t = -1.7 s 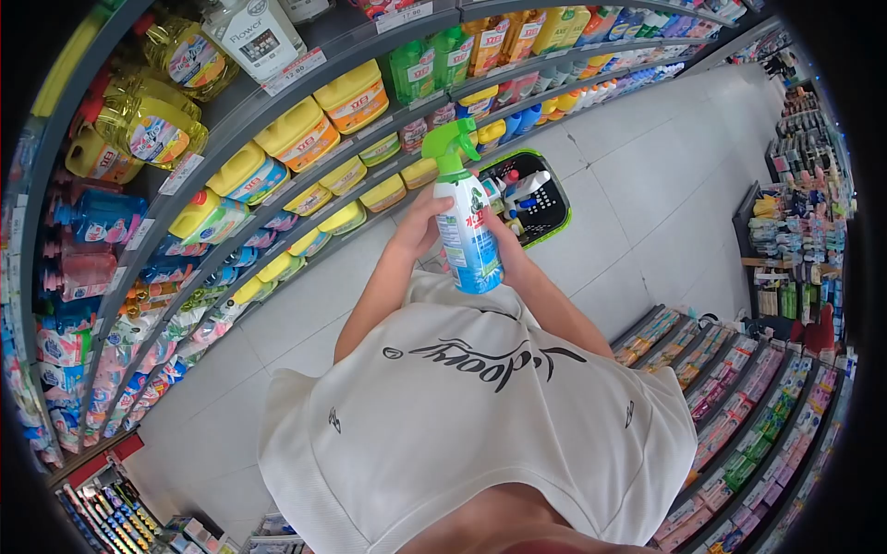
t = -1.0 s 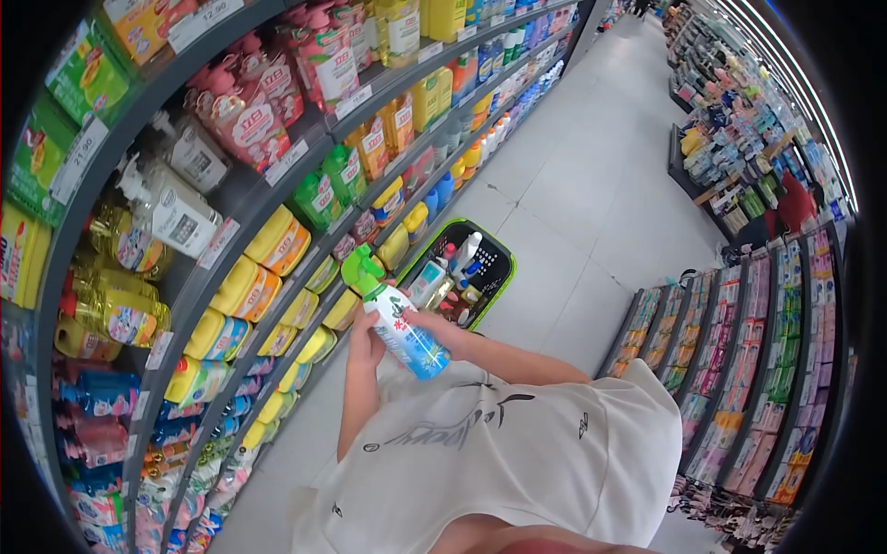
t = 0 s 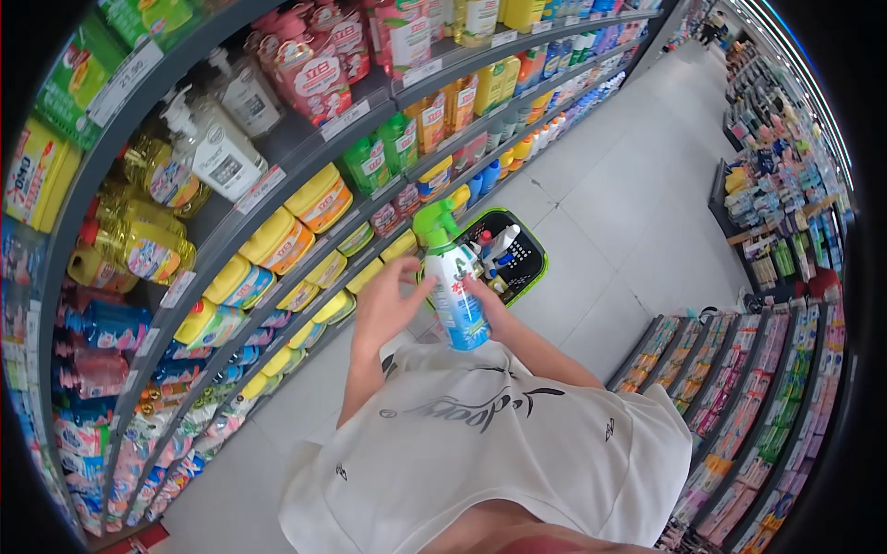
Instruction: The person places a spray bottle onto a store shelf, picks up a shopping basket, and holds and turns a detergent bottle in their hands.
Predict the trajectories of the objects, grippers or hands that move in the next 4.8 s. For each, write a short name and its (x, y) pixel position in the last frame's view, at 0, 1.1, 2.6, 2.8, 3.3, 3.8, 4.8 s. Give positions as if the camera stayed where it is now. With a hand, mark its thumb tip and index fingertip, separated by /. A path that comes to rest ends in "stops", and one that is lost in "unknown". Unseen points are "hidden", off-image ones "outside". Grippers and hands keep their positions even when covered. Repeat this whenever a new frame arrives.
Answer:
white and blue spray bottle with green trigger: (453, 281) (454, 281) (459, 283) (472, 274) (467, 254) (460, 261) (454, 269)
left hand: (428, 278)/(426, 267) outside (380, 524)/(502, 530) (450, 316)/(456, 297) (408, 267)/(417, 269) (409, 270)/(418, 267) (417, 279)/(420, 285)
right hand: (465, 276)/(439, 293) (471, 278)/(441, 290) (474, 283)/(447, 297) (483, 273)/(455, 283) (479, 250)/(455, 258) (476, 254)/(446, 264) (463, 269)/(443, 273)

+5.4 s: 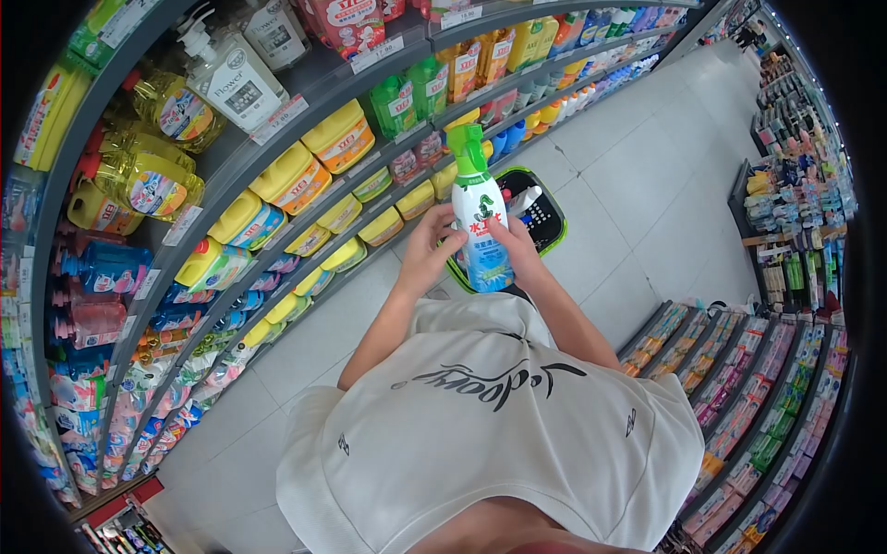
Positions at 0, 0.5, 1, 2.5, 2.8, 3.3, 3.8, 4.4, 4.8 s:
white and blue spray bottle with green trigger: (480, 216) (471, 216) (470, 219) (468, 219) (466, 217) (442, 224) (455, 233) (467, 235) (464, 235)
left hand: (465, 234)/(459, 206) (486, 251)/(476, 220) (482, 246)/(479, 227) (463, 235)/(467, 223) (454, 222)/(465, 213) (405, 214)/(463, 204) (419, 223)/(467, 207) (437, 225)/(478, 205) (435, 226)/(472, 210)
right hand: (490, 218)/(474, 216) (477, 222)/(467, 217) (488, 217)/(469, 217) (493, 216)/(473, 223) (488, 228)/(476, 221) (476, 252)/(471, 226) (459, 269)/(456, 249) stops

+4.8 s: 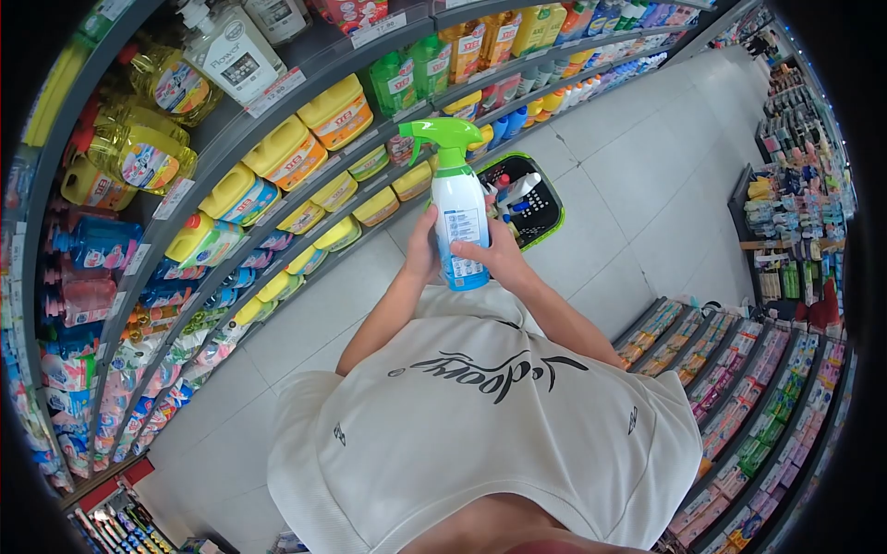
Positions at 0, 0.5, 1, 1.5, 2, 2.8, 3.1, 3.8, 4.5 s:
white and blue spray bottle with green trigger: (459, 213) (458, 211) (457, 209) (457, 206) (471, 207) (641, 236) (694, 252) (714, 237) (725, 153)
left hand: (429, 202)/(468, 189) (459, 222)/(459, 194) (458, 220)/(459, 192) (459, 217)/(461, 190) (472, 217)/(474, 197) (649, 240)/(645, 223) (704, 257)/(699, 243) (724, 240)/(721, 230) (732, 154)/(729, 150)
right hand: (453, 247)/(455, 228) (453, 244)/(457, 229) (452, 243)/(457, 226) (453, 239)/(458, 223) (468, 239)/(479, 222) (632, 263)/(629, 252) (685, 274)/(679, 265) (707, 249)/(702, 244) (723, 161)/(717, 162)

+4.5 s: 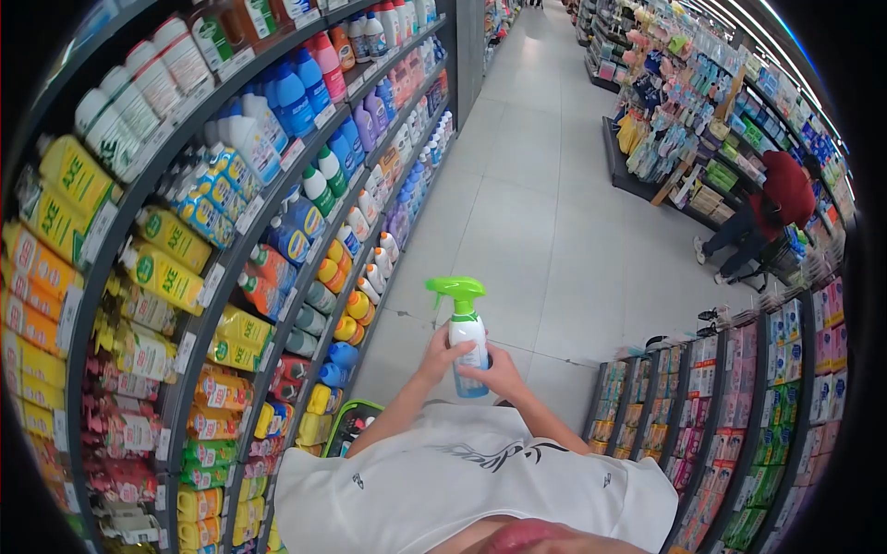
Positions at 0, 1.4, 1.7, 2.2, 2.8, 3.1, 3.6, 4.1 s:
white and blue spray bottle with green trigger: (467, 341) (557, 165) (541, 134) (521, 92) (509, 77) (518, 60) (515, 59) (480, 38)
left hand: (471, 344)/(474, 325) (563, 162)/(557, 161) (546, 130)/(543, 130) (525, 88)/(522, 89) (514, 74)/(509, 75) (522, 56)/(517, 57) (519, 55)/(514, 57) (485, 34)/(478, 35)
right hand: (462, 369)/(470, 355) (559, 177)/(558, 178) (542, 144)/(543, 147) (522, 99)/(523, 104) (513, 81)/(512, 85) (522, 64)/(519, 67) (518, 64)/(515, 66) (485, 41)/(480, 43)

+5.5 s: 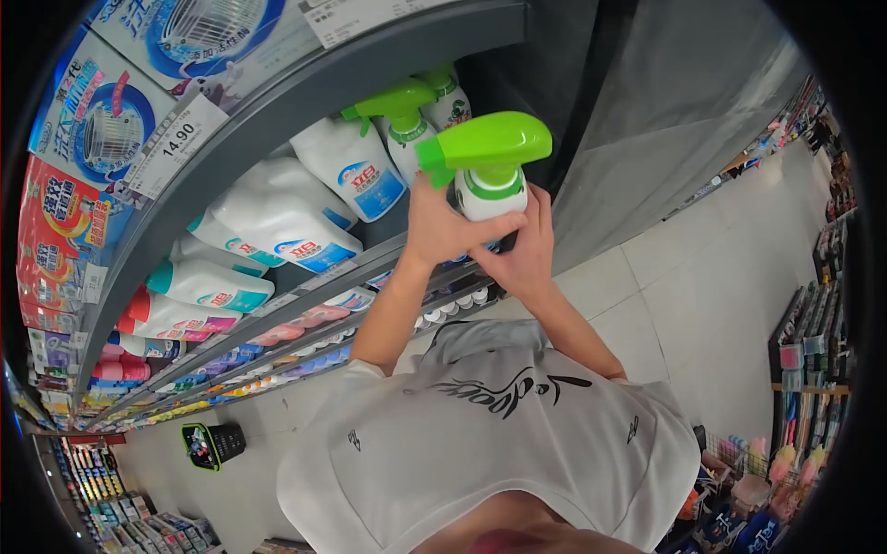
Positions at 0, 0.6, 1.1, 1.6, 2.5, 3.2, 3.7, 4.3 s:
white and blue spray bottle with green trigger: (492, 194) (496, 142) (491, 128) (482, 128) (481, 129) stops
left hand: (523, 215)/(497, 157) (445, 165)/(405, 139) (452, 161)/(391, 139) (453, 160)/(385, 138) (449, 162)/(387, 140) (452, 162)/(388, 138) (449, 166)/(386, 142) (438, 187)/(392, 167)
right hand: (474, 237)/(515, 174) (472, 177)/(521, 133) (471, 169)/(515, 133) (469, 169)/(509, 136) (468, 168)/(508, 133) (463, 173)/(505, 136) (468, 180)/(506, 135) (473, 202)/(503, 160)

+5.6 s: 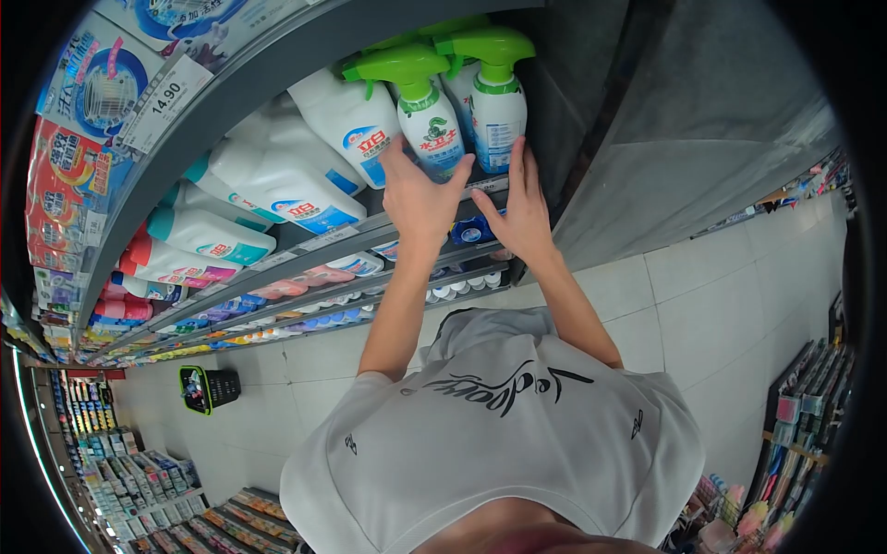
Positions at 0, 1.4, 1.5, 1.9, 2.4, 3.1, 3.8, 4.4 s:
left hand: (465, 161)/(404, 137) (463, 152)/(401, 130) (464, 152)/(401, 131) (464, 154)/(401, 131) (465, 153)/(399, 130) (449, 153)/(399, 131) (431, 16)/outside (430, 14)/outside
right hand: (478, 194)/(523, 139) (470, 198)/(522, 138) (469, 199)/(522, 138) (469, 197)/(522, 138) (468, 198)/(497, 141) (472, 199)/(499, 142) (480, 192)/(535, 135) (481, 191)/(533, 134)

